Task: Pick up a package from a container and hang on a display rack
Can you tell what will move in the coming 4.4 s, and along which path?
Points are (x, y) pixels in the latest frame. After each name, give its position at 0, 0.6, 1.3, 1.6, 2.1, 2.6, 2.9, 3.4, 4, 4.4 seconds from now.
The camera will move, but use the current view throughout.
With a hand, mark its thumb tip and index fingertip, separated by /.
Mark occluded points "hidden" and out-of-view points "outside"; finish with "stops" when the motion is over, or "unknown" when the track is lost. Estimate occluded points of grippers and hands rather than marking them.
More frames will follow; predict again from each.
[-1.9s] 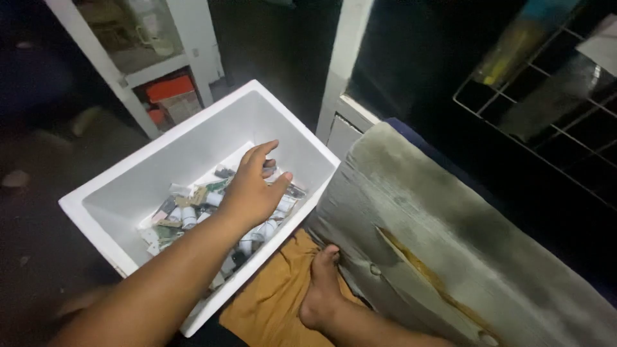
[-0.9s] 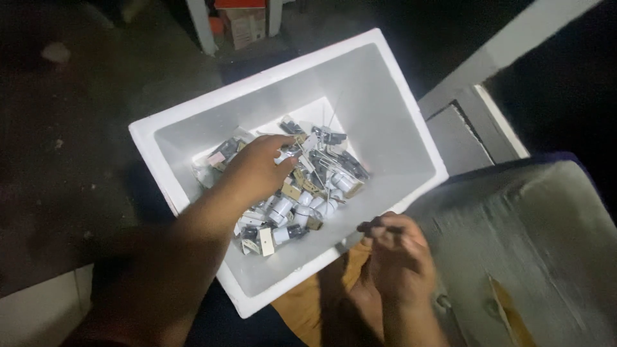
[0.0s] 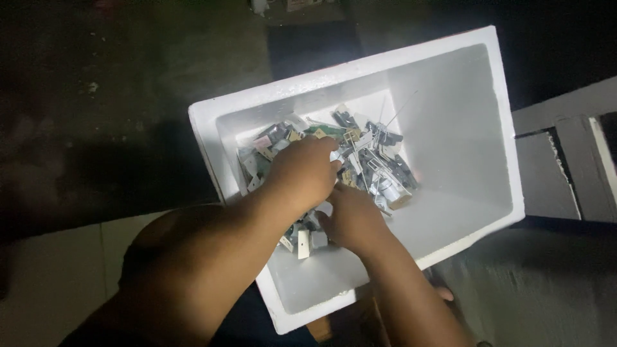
clear packet of dark hardware with white header card and pink label: hidden hidden hidden hidden (329, 171) (339, 175) (345, 191) (344, 169) (326, 133) (321, 130)
left hand: (331, 161)/(331, 146) (329, 156)/(329, 143) (328, 159)/(327, 146) (326, 159)/(327, 144) (324, 169)/(333, 148) (336, 148)/(341, 137) (343, 162)/(341, 160) (338, 141)/(333, 143) (322, 118)/(316, 124) (319, 116)/(313, 124)
right hand: (322, 214)/(319, 199) (303, 225)/(300, 211) (291, 238)/(299, 210) (296, 221)/(305, 187) (330, 178)/(338, 172) (346, 175)/(345, 173) (354, 189)/(342, 165) (338, 186)/(332, 171) (313, 214)/(310, 202) (329, 202)/(327, 191)

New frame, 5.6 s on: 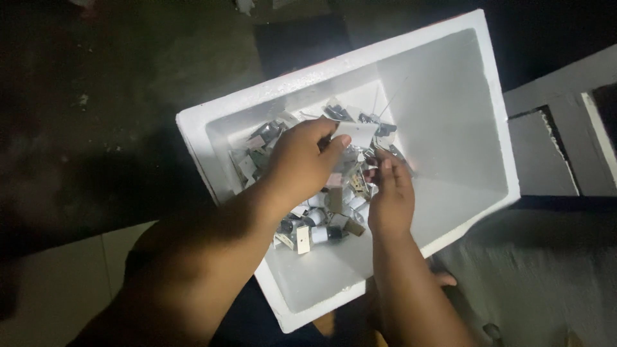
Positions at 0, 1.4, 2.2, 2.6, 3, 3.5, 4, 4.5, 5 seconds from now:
clear packet of dark hardware with white header card and pink label: (345, 157) outside outside outside outside outside outside outside outside
left hand: (346, 136)/(339, 135) outside outside outside outside outside outside outside (474, 314)/(497, 284)
right hand: (389, 163)/(377, 153) outside unknown

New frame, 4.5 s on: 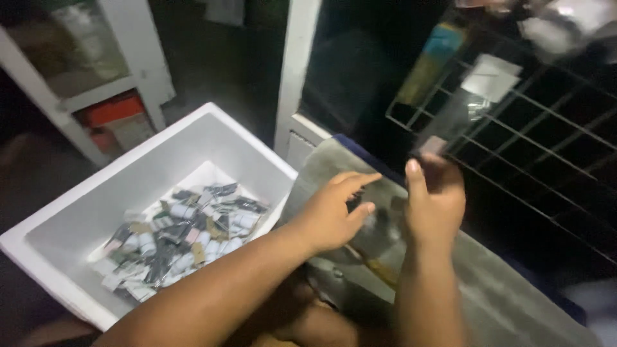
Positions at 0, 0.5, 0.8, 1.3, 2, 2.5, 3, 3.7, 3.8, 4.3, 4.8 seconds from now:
clear packet of dark hardware with white header card and pink label: (178, 252) (178, 252) hidden hidden hidden hidden hidden (182, 229) (185, 227) (190, 213) (185, 224)
left hand: (373, 202)/(379, 173) (241, 239)/(253, 219) (188, 231)/(199, 215) (166, 226)/(178, 214) (160, 235)/(173, 226) (167, 236)/(172, 232) (160, 244)/(165, 237) (158, 241)/(161, 236) (161, 238)/(166, 231) (159, 227)/(163, 220) (160, 208)/(162, 203)
right hand: (408, 163)/(424, 160) (277, 219)/(282, 210) (228, 239)/(234, 228) (222, 254)/(228, 242) (191, 235)/(192, 229) (199, 243)/(203, 241) (199, 243)/(198, 239) (193, 221)/(193, 214) (196, 217)/(197, 211) (217, 194)/(212, 190) (202, 210)/(206, 205)

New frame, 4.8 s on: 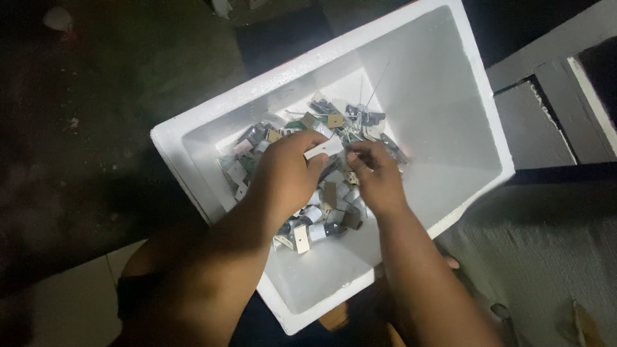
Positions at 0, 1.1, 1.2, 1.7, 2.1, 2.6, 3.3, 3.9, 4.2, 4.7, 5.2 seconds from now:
clear packet of dark hardware with white header card and pink label: (330, 172) (342, 188) (342, 192) (344, 197) (351, 197) (388, 199) (469, 258) outside outside hidden outside
left hand: (320, 152)/(319, 140) (339, 172)/(335, 166) (337, 173)/(334, 170) (341, 177)/(341, 171) (345, 179)/(345, 172) (376, 221)/(372, 193) (446, 265)/(442, 253) outside outside unknown
right hand: (348, 155)/(350, 146) (362, 171)/(362, 168) (368, 181)/(384, 154) (336, 216)/(352, 162) (363, 188)/(365, 176) (415, 192)/(405, 190) (512, 248)/(495, 243) outside outside unknown

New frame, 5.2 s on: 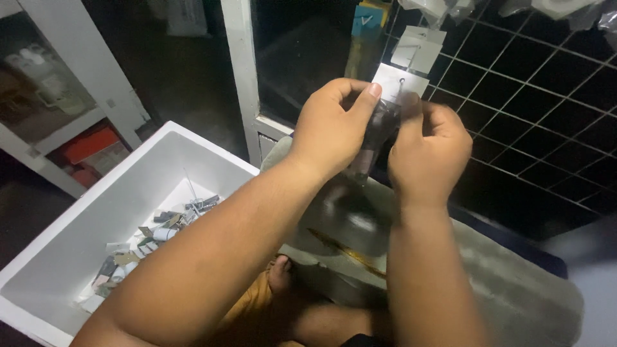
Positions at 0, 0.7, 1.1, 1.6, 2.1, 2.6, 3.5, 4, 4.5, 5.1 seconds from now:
clear packet of dark hardware with white header card and pink label: (384, 120) (397, 86) (397, 92) hidden hidden hidden hidden hidden hidden hidden
clear packet of dark hardware with white header card and pink label: (156, 269) (156, 269) (156, 269) (156, 269) hidden hidden hidden hidden (156, 259) (165, 259)
left hand: (370, 82)/(373, 90) (359, 143)/(354, 119) (292, 258)/(286, 226) (204, 291)/(213, 280) (143, 271)/(151, 274) (125, 286)/(131, 281) (152, 282)/(154, 264) (153, 296)/(160, 289) (138, 276)/(140, 265) (141, 258)/(148, 258)
right hand: (413, 92)/(400, 109) (425, 68)/(425, 73) (392, 163)/(416, 155) (238, 229)/(252, 213) (177, 257)/(185, 242) (204, 252)/(203, 242) (167, 293)/(156, 277) (165, 292)/(164, 274) (166, 252)/(162, 249) (175, 247)/(187, 233)

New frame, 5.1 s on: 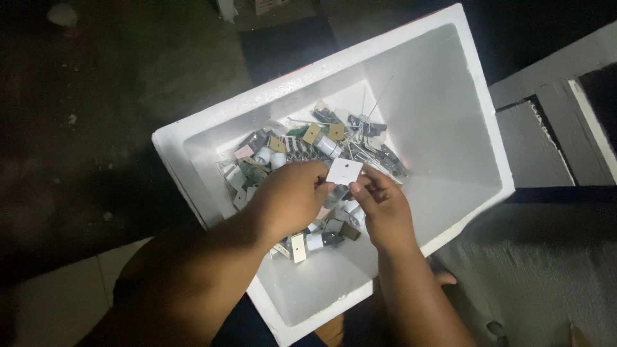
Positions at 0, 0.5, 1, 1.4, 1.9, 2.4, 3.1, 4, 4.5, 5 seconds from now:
clear packet of dark hardware with white header card and pink label: (335, 193) (336, 179) (335, 163) (327, 150) (330, 153) (321, 145) (374, 206) (534, 333) outside outside
left hand: (328, 188)/(325, 186) (326, 171)/(322, 171) (329, 173)/(322, 164) (324, 160)/(314, 151) (336, 165)/(317, 151) (325, 160)/(307, 144) (362, 215)/(361, 186) (493, 321)/(486, 304) outside unknown
right hand: (350, 185)/(358, 168) (342, 187)/(337, 180) (333, 194)/(335, 181) (325, 192)/(353, 166) (338, 193)/(359, 169) (343, 188)/(351, 175) (400, 201)/(395, 194) (586, 326)/(561, 322) outside outside

